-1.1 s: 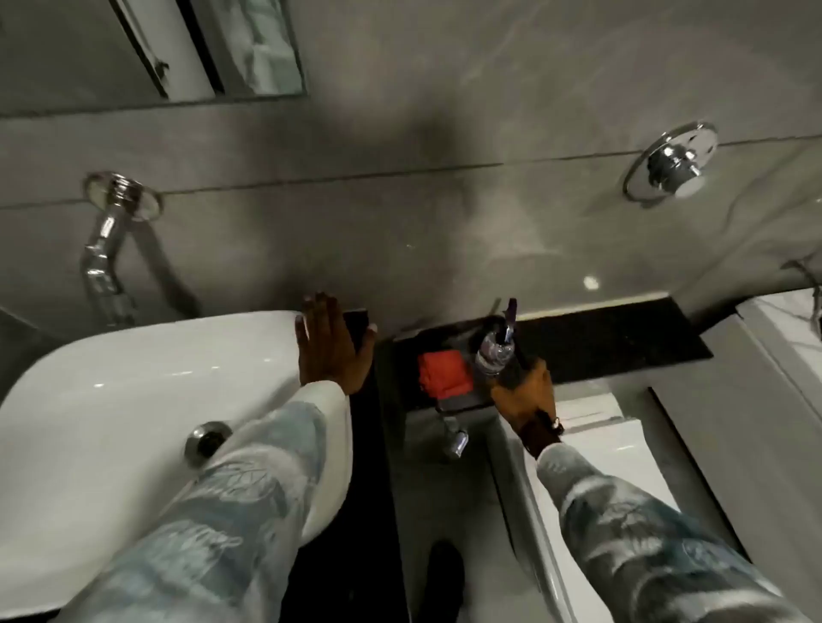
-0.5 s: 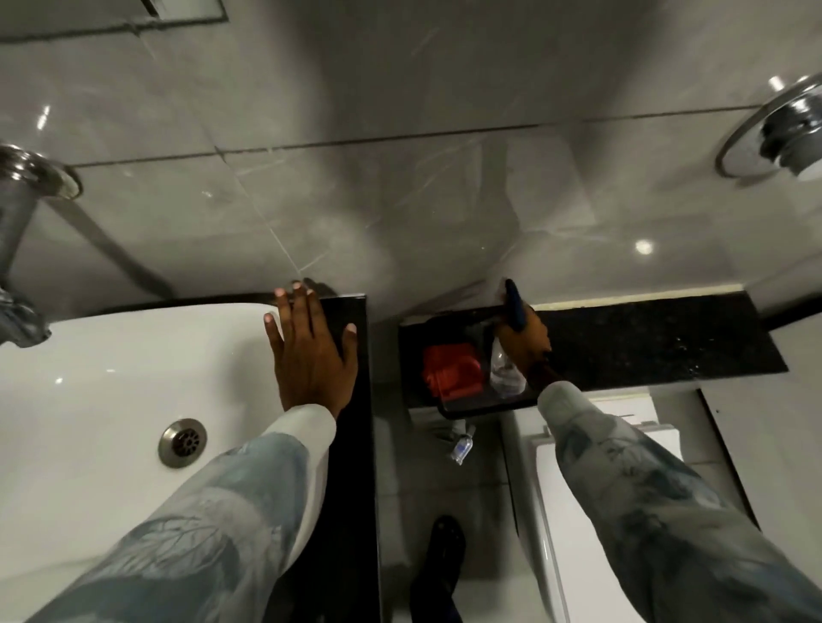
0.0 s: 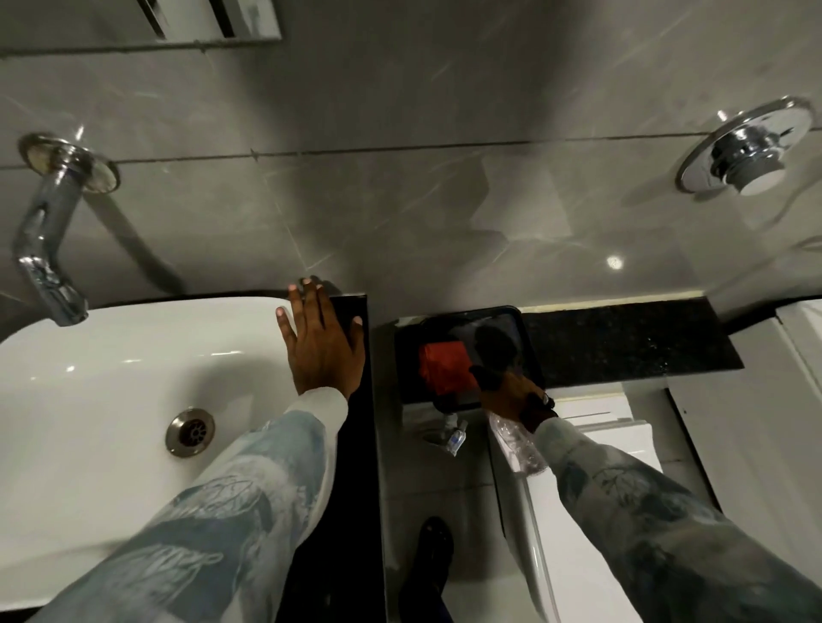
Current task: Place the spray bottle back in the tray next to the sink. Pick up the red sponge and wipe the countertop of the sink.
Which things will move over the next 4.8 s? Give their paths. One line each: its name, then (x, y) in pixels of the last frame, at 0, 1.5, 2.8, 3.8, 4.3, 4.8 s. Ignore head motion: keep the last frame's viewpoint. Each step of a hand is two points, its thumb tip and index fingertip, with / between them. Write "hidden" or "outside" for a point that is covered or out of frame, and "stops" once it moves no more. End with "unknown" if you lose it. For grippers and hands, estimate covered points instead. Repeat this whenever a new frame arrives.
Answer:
clear spray bottle with blue trigger: (509, 426) (507, 348) stops
red sponge cloth: (447, 367) (450, 367) (349, 619) (219, 614) outside outside
left hand: (353, 319)/(314, 288) (437, 355)/(432, 341) outside outside/(210, 594) outside/(17, 620) outside
right hand: (475, 383)/(477, 372) (456, 369)/(455, 378) (397, 557)/(399, 555) (142, 564)/(172, 471) (136, 550)/(185, 458) (136, 545)/(189, 453)

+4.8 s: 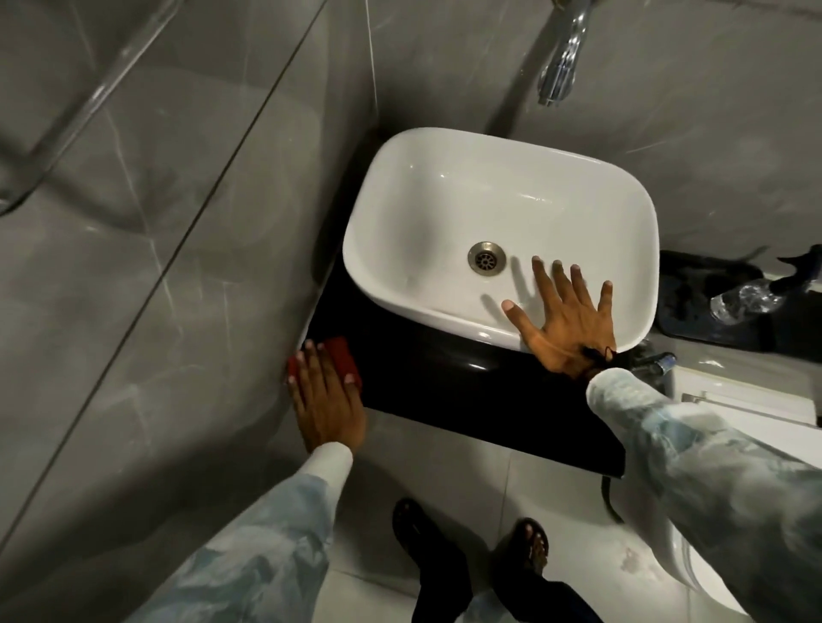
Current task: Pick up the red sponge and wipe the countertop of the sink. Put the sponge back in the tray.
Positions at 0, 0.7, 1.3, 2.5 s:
red sponge cloth: (325, 367) (461, 423) (459, 432) (706, 296)
left hand: (341, 378)/(312, 354) (477, 444)/(465, 400) (455, 443)/(440, 439) (695, 289)/(676, 272)
right hand: (511, 299)/(541, 255) (518, 304)/(543, 263) (481, 427)/(483, 403) (722, 318)/(724, 317)

